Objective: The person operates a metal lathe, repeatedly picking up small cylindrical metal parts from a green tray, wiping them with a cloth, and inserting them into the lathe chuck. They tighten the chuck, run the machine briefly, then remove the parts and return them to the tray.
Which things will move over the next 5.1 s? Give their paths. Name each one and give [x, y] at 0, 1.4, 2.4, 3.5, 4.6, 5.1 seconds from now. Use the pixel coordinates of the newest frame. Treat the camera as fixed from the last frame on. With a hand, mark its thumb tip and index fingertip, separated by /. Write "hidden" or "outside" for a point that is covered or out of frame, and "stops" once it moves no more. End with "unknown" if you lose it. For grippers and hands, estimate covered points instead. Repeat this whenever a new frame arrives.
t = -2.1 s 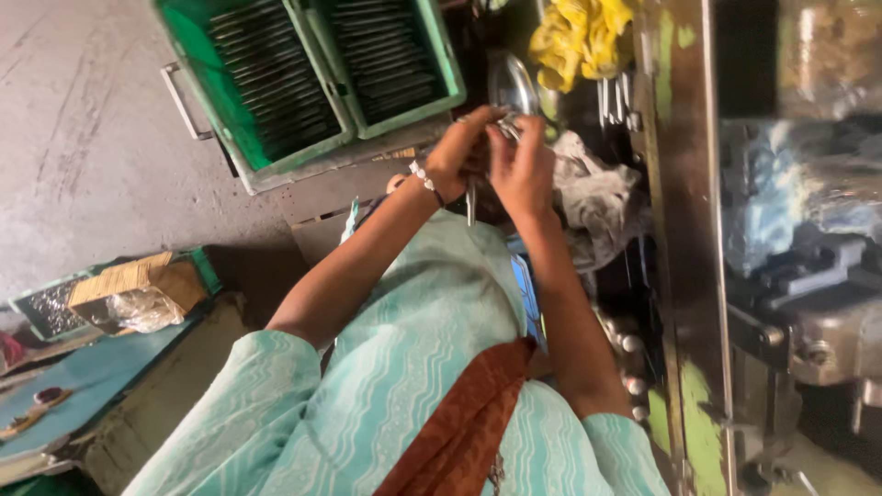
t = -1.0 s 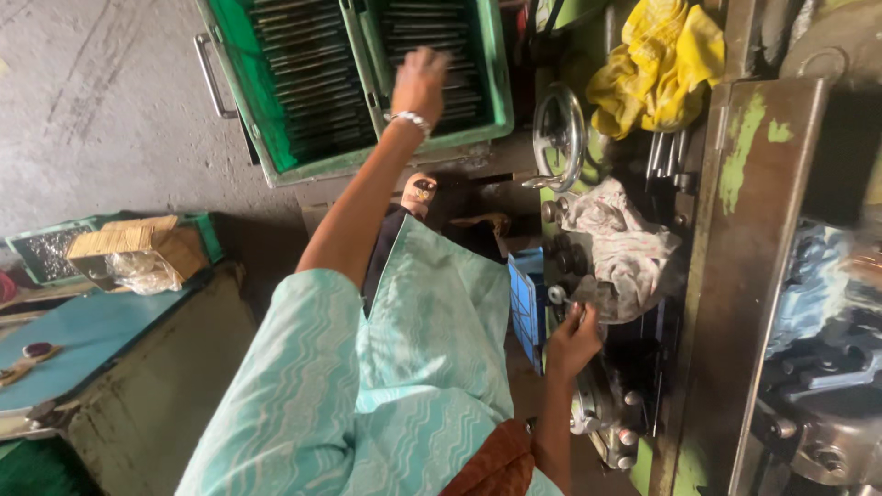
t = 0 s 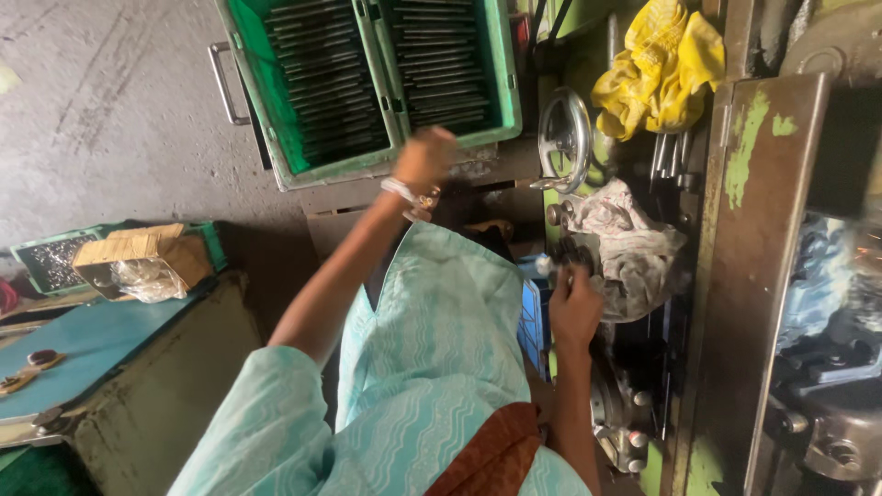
steel rod: [433, 154] [592, 306] [603, 324] [671, 375] [855, 461] outside
metal drive dog clamp: [572, 270] [653, 289] [688, 310] [761, 384] outside outside
left hand: [448, 157]/[451, 142] [652, 269]/[637, 282] [691, 282]/[643, 302] [769, 357]/[717, 365] outside/[834, 468] outside/[867, 463]
right hand: [564, 269]/[570, 267] [653, 320]/[675, 322] [698, 361]/[719, 360] [749, 426]/[784, 434] outside outside

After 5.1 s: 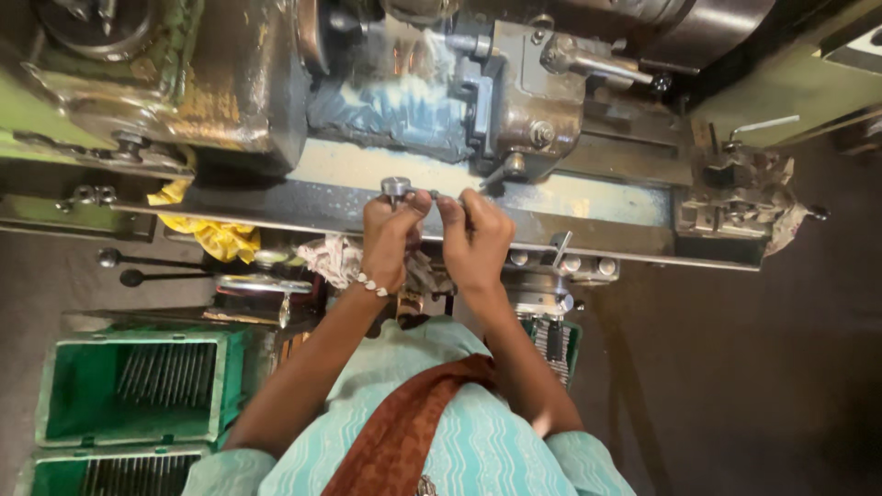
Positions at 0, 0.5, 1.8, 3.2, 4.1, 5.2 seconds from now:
steel rod: [395, 214] [402, 204] [465, 155] [441, 96] [436, 53] [432, 51]
steel rod: [411, 33] [411, 33] [411, 33] [423, 78] [427, 74] [391, 72]
metal drive dog clamp: [404, 189] [409, 183] [477, 111] [410, 66] [396, 50] [395, 42]
metal drive dog clamp: [367, 28] [367, 28] [367, 28] [403, 66] [383, 84] [385, 36]
steel tailstock lever with black knob: [612, 69] [612, 69] [612, 69] [627, 97] [625, 98] [629, 88]
left hand: [423, 189]/[409, 218] [426, 183]/[415, 217] [494, 116]/[481, 136] [432, 65]/[434, 63] [407, 51]/[408, 45] [411, 57]/[411, 48]
right hand: [446, 196]/[468, 221] [452, 193]/[453, 198] [558, 120]/[549, 131] [656, 121]/[667, 119] [651, 120]/[666, 119] [720, 276]/[718, 276]

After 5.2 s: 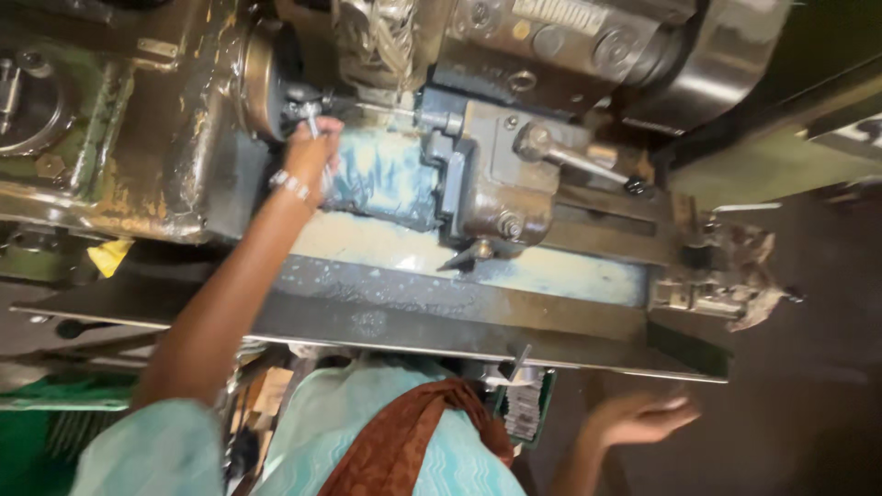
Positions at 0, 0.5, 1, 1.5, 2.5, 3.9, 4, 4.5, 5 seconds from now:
steel rod: [320, 146] [178, 336] [162, 479] outside [205, 468] [134, 474] stops
metal drive dog clamp: [309, 110] [174, 327] outside outside [200, 474] outside outside outside [212, 495]
left hand: [338, 136]/[338, 125] [199, 326]/[179, 319] [176, 451]/[178, 468] outside [194, 461]/[181, 461] outside outside outside outside/[199, 495]
right hand: [673, 395]/[672, 389] [454, 346]/[455, 339] [217, 433]/[218, 448] [244, 469]/[252, 483] [220, 450]/[230, 436] [362, 468]/[364, 459] [365, 468]/[365, 461] [350, 485]/[352, 478] [245, 467]/[252, 464]

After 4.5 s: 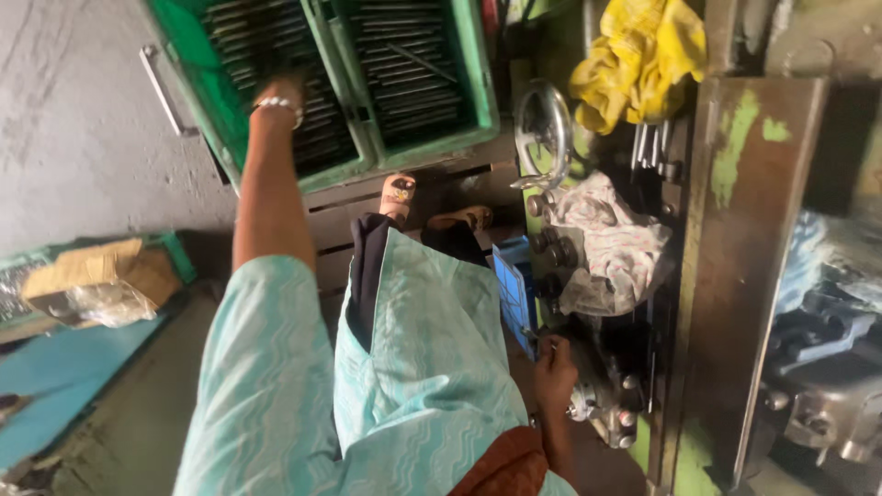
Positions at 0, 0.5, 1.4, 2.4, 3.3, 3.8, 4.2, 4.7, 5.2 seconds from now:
steel rod: [281, 76] [554, 233] [723, 409] [707, 408] [811, 473] [858, 477] outside outside outside
metal drive dog clamp: [551, 344] [637, 293] [756, 422] [795, 423] outside outside outside outside outside
left hand: [296, 65]/[296, 48] [560, 233]/[561, 226] [762, 400]/[749, 405] [780, 382]/[737, 403] outside/[811, 471] outside/[835, 479] outside/[880, 491] outside/[857, 483] outside
right hand: [547, 338]/[549, 335] [631, 291]/[624, 289] [751, 451]/[770, 464] [772, 471]/[808, 485] outside outside outside outside outside

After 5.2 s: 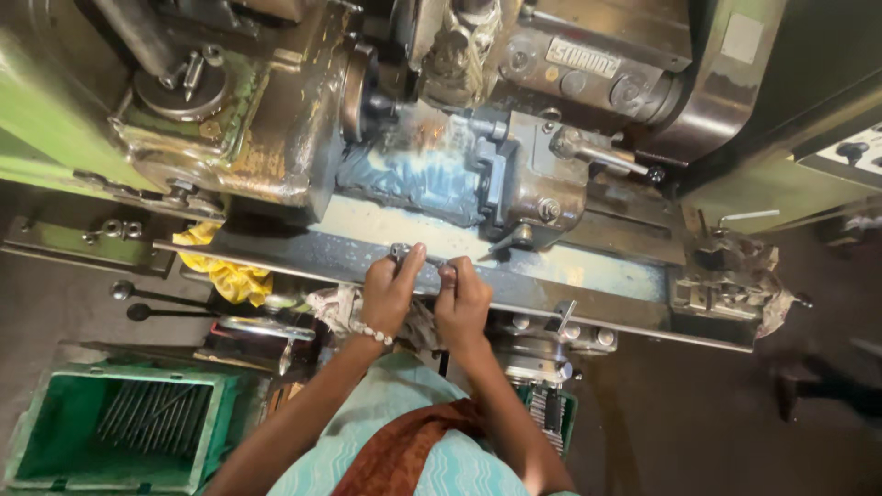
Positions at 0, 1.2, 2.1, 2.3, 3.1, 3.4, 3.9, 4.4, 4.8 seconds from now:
steel rod: [434, 117] [434, 117] [434, 117] [434, 117] [434, 117] [444, 121] [451, 178] [444, 137] [449, 134]
steel rod: [397, 273] [449, 212] [458, 217] [442, 189] [454, 172] [453, 157] [432, 162] [438, 130] [445, 128]
metal drive dog clamp: hidden [411, 117] [411, 117] [411, 117] [411, 117] [411, 117] [419, 146] [404, 140] [408, 142]
metal drive dog clamp: [405, 254] [462, 201] [445, 180] [425, 152] [423, 150] [423, 139] [419, 151] [412, 125] [416, 124]
steel tailstock lever with black knob: [611, 158] [611, 158] [611, 158] [623, 165] [616, 179] [615, 167] [612, 180] [619, 176] [621, 165]
left hand: [416, 249]/[416, 275] [481, 203]/[469, 231] [454, 178]/[455, 188] [437, 153]/[443, 157] [444, 145]/[442, 145] [435, 130]/[435, 133] [436, 151]/[442, 151] [422, 134]/[421, 129] [425, 131]/[425, 128]
right hand: [447, 264]/[447, 270] [507, 219]/[499, 232] [597, 210]/[601, 220] [635, 180]/[667, 178] [641, 201]/[651, 199] [642, 187]/[648, 181] [637, 207]/[648, 208] [648, 199]/[659, 198] [651, 186]/[658, 181]

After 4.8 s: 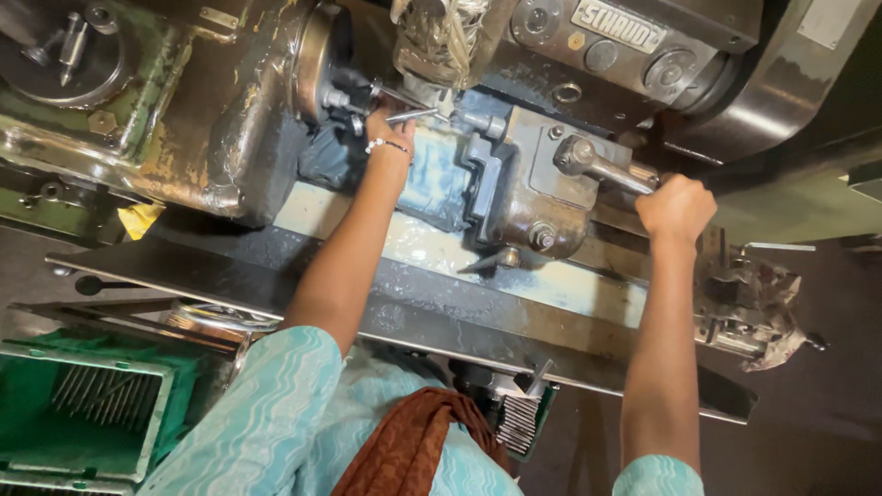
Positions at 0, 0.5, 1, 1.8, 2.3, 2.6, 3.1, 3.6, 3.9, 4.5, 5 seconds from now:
steel rod: [409, 116] [409, 107] [374, 154] [156, 415] [197, 448] outside [215, 443] [257, 481] [277, 463] [167, 403] [150, 438]
metal drive dog clamp: [357, 124] [355, 121] [349, 107] [111, 454] outside outside [219, 482] outside [201, 491] [339, 471] [334, 463]
steel tailstock lever with black knob: [619, 175] [610, 183] [617, 195] [617, 195] [617, 195] [617, 195] [617, 195] [617, 195] [617, 195] hidden hidden
left hand: [385, 100]/[386, 94] [384, 92]/[377, 82] [374, 108]/[372, 109] [192, 403]/[176, 388] [227, 432]/[229, 424] [259, 491]/outside [267, 420]/[250, 427] [217, 421]/[239, 446] [243, 417]/[265, 427] [162, 412]/[152, 400] outside
right hand: [653, 198]/[662, 191] [633, 214]/[647, 216] [709, 371]/[703, 366] [458, 343]/[456, 331] [277, 401]/[267, 420] [301, 435]/[296, 458] [294, 413]/[291, 436] [230, 461]/[235, 443] [260, 428]/[258, 418] [398, 412]/[404, 406] [398, 418]/[397, 409]

